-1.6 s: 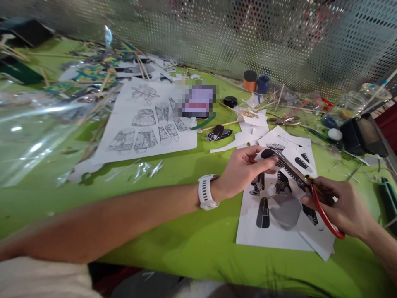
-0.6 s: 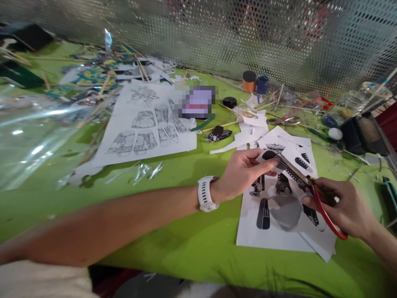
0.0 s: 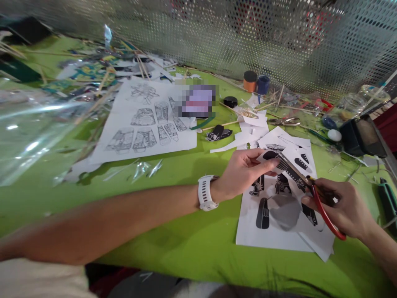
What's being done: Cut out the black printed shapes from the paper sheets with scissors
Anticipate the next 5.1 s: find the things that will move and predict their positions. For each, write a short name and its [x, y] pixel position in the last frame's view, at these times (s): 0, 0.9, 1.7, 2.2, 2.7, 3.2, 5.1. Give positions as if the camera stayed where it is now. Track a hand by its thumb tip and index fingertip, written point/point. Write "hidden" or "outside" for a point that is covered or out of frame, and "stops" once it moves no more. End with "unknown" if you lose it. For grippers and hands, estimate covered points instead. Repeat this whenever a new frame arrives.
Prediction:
paper piece with black striped shape: [276, 160] [275, 159] [275, 157] [275, 157] [275, 158] [278, 163] [270, 154]
left hand: [288, 161]/[266, 174] [282, 162]/[263, 172] [284, 162]/[273, 163] [278, 160]/[272, 167] [280, 160]/[272, 166] [283, 165]/[274, 172] [281, 161]/[273, 161]

